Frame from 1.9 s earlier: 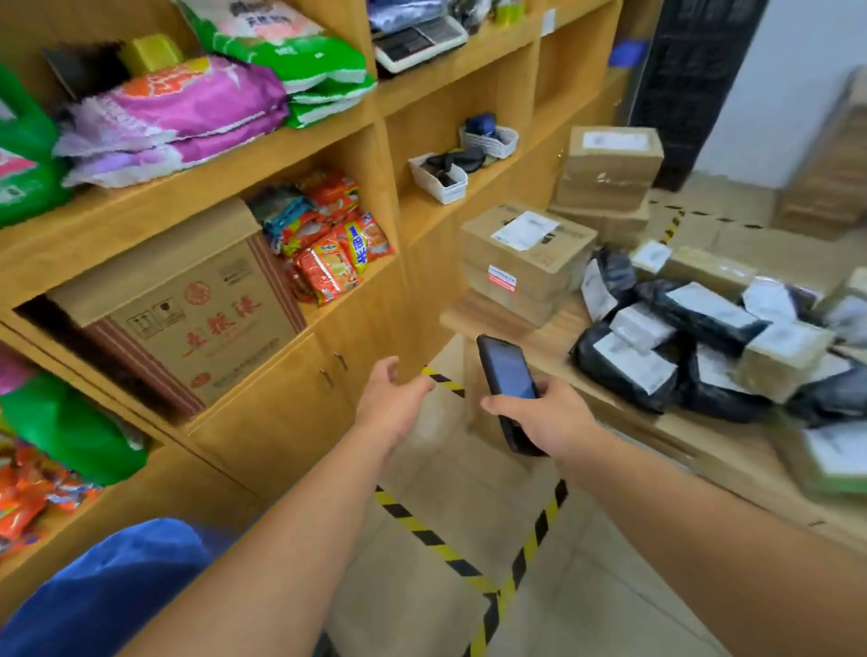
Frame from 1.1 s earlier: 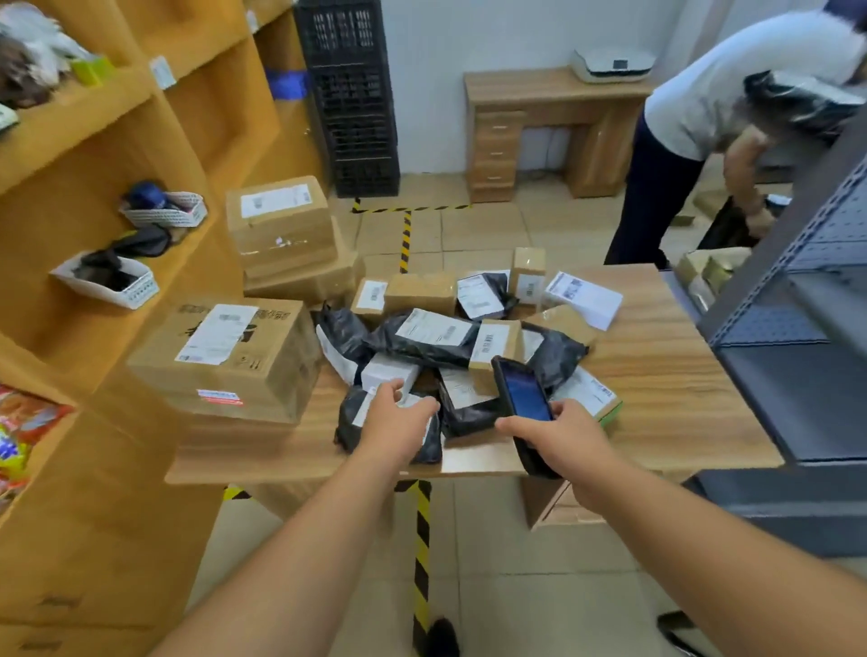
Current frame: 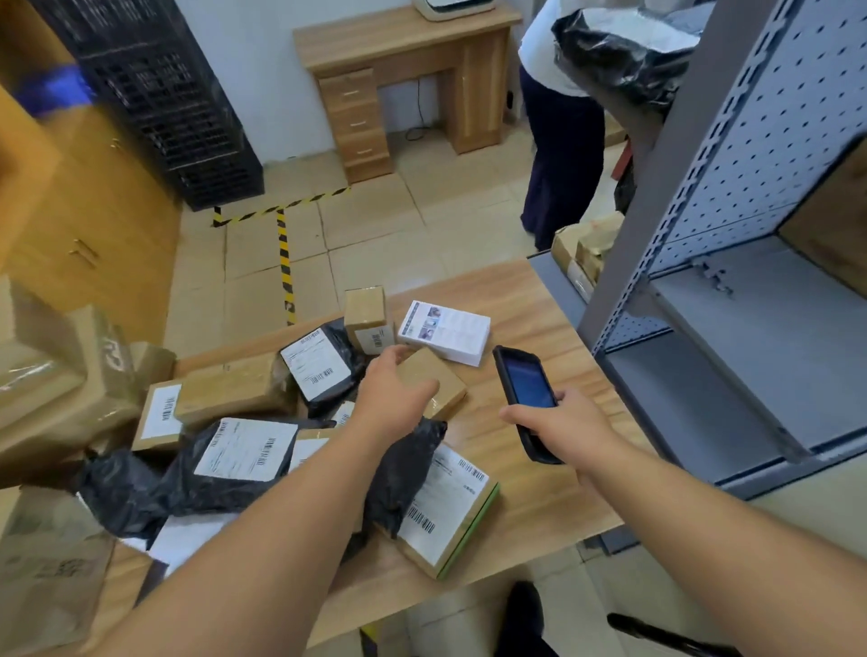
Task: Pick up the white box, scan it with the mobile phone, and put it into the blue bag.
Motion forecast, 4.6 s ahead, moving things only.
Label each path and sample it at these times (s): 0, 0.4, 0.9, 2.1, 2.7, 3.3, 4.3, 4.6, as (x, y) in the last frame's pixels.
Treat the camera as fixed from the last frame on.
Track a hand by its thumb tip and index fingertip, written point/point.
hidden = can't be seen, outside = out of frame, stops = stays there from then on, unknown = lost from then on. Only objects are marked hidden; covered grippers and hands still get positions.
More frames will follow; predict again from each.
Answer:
black mobile phone: (530, 400) (534, 372) (520, 365) (551, 353) (546, 401) (487, 429) (463, 454) (449, 456)
white box: (444, 331) (444, 331) (449, 331) (469, 290) (395, 361) (339, 385) (323, 383) (310, 394)
left hand: (432, 379)/(410, 345) (448, 349)/(430, 314) (449, 349)/(450, 315) (474, 306)/(454, 272) (390, 353)/(403, 355) (313, 375)/(349, 373) (295, 376)/(334, 374) (277, 391)/(320, 380)
right hand: (498, 413)/(533, 403) (505, 379)/(538, 377) (496, 367)/(528, 369) (523, 359)/(553, 358) (528, 427)/(537, 405) (486, 460)/(486, 438) (456, 487)/(464, 461) (436, 498)/(449, 463)

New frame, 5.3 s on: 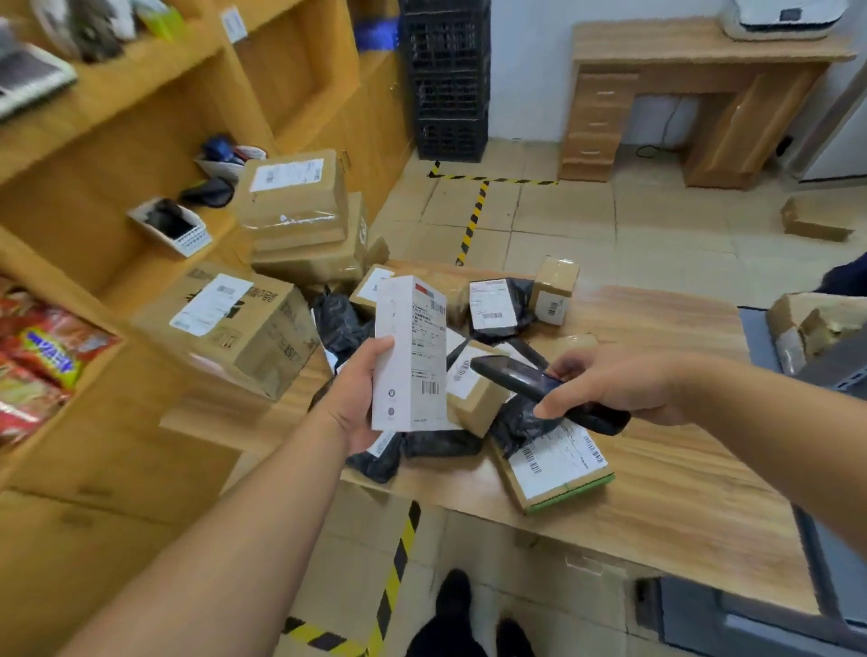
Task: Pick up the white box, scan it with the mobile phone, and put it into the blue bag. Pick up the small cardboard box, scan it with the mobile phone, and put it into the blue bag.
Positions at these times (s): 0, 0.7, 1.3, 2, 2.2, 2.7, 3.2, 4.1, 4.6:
black mobile phone: (547, 392) (175, 620) outside outside outside outside outside outside (318, 567)
white box: (410, 354) outside outside outside outside outside outside hidden hidden
left hand: (392, 340)/(416, 341) outside outside outside outside outside outside outside (235, 499)/(230, 468)
right hand: (537, 418)/(541, 397) outside/(186, 617) outside outside outside outside outside outside (262, 594)/(339, 552)

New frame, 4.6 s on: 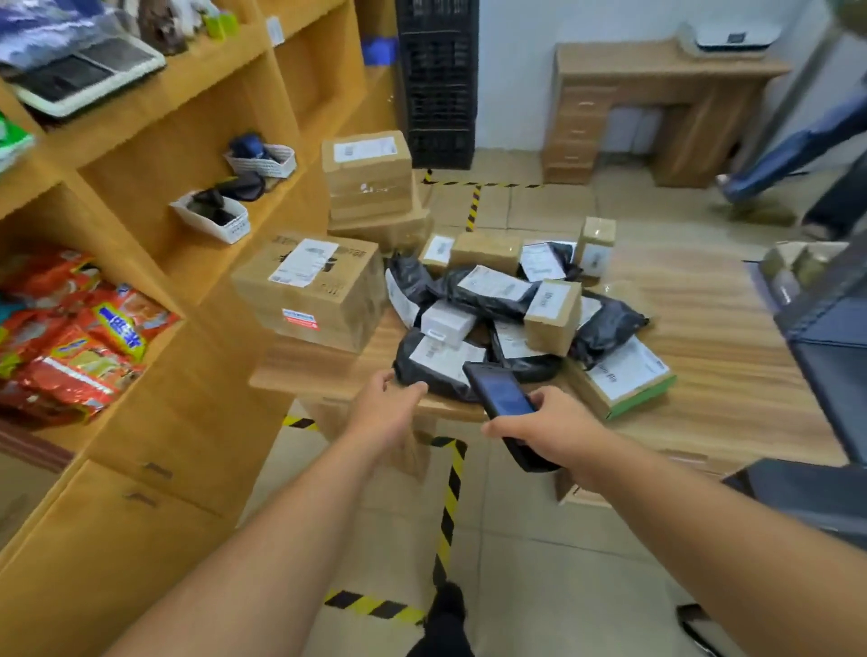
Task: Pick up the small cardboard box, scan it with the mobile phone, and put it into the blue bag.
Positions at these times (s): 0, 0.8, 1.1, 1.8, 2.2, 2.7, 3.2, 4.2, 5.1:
black mobile phone: (511, 410) (639, 344) (676, 318) (680, 300) (672, 289) (677, 275) (680, 280) (672, 281) (633, 312)
small cardboard box: (553, 317) (553, 317) (551, 314) (538, 325) (554, 304) (575, 275) (573, 278) (572, 277) (513, 309)
left hand: (420, 377)/(393, 367) (547, 308)/(515, 294) (573, 308)/(530, 294) (569, 326)/(517, 318) (568, 300)/(534, 273) (581, 279)/(567, 234) (567, 280)/(572, 231) (564, 279)/(569, 230) (533, 330)/(495, 281)
right hand: (479, 426)/(514, 409) (610, 347)/(642, 351) (652, 322)/(677, 324) (660, 309)/(682, 306) (651, 296)/(678, 293) (658, 283)/(675, 283) (667, 290)/(676, 289) (652, 287)/(668, 292) (620, 329)/(633, 320)

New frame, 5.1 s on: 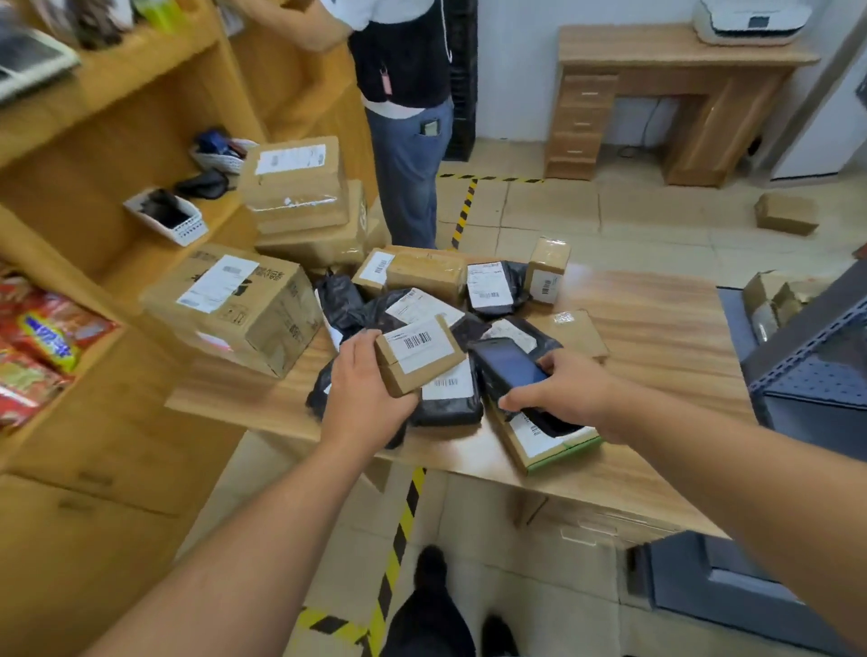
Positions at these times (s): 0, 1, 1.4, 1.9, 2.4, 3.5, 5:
black mobile phone: (522, 382) outside outside outside outside outside (375, 511)
small cardboard box: (419, 354) outside outside outside outside hidden hidden
left hand: (415, 390)/(377, 331) outside outside outside outside outside (287, 495)/(271, 450)
right hand: (496, 406)/(527, 388) outside outside outside outside outside (345, 539)/(391, 510)

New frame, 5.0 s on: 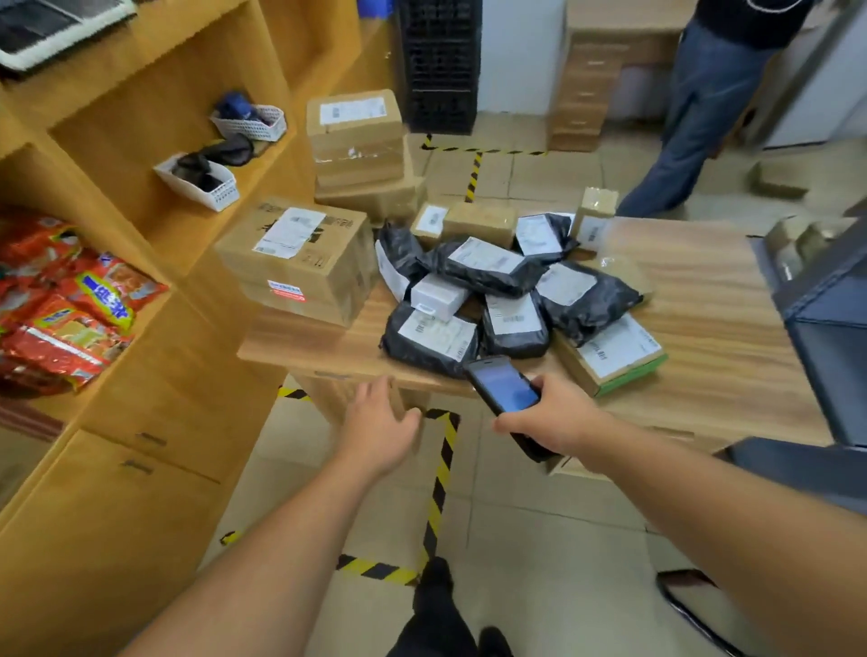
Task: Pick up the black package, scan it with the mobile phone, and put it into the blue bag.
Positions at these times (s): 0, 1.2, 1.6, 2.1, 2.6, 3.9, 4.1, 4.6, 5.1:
black mobile phone: (512, 402) (717, 321) (704, 299) (695, 285) (707, 289) (722, 275) (719, 271) (703, 262) (686, 256)
black plastic package: (583, 297) (583, 297) (585, 295) (580, 301) (575, 306) (607, 250) (604, 252) (594, 250) (581, 243)
left hand: (415, 404)/(387, 371) (585, 306)/(557, 306) (570, 295)/(563, 311) (570, 297)/(573, 302) (571, 306)/(560, 313) (594, 252)/(590, 246) (592, 250)/(587, 247) (583, 249)/(576, 247) (568, 243)/(564, 240)
right hand: (491, 426)/(523, 403) (699, 334)/(724, 327) (685, 308)/(705, 303) (674, 290)/(700, 288) (686, 295)/(717, 292) (704, 280)/(715, 281) (703, 271)/(709, 277) (686, 263)/(695, 276) (667, 255)/(677, 268)

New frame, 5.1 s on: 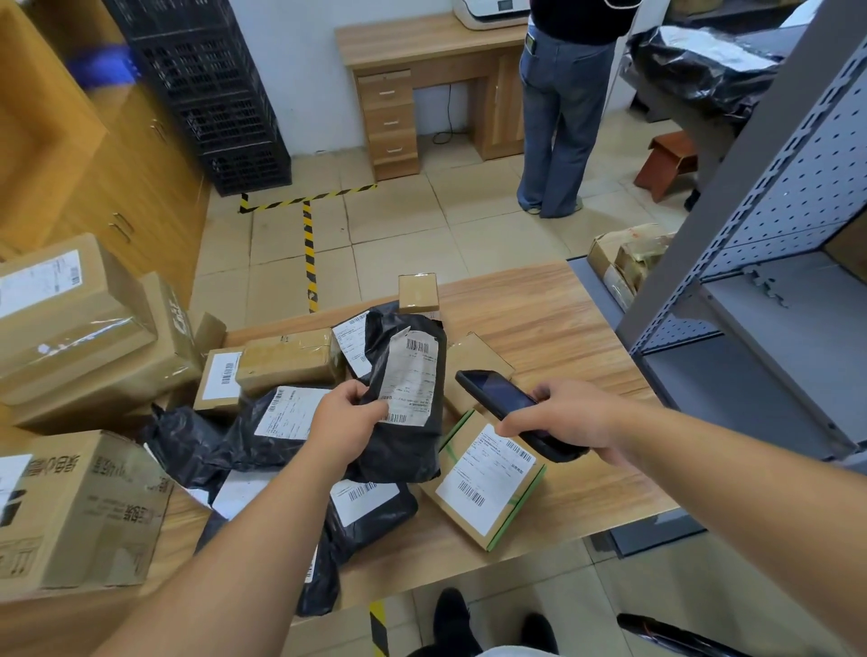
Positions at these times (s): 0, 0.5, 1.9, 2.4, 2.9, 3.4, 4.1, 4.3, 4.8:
black mobile phone: (519, 413) (486, 436) outside hidden hidden hidden hidden hidden hidden
black plastic package: (402, 394) (364, 448) outside outside hidden hidden outside stops
left hand: (385, 405)/(377, 408) (354, 476)/(347, 475) unknown
right hand: (495, 438)/(517, 416) (473, 472)/(491, 435) unknown

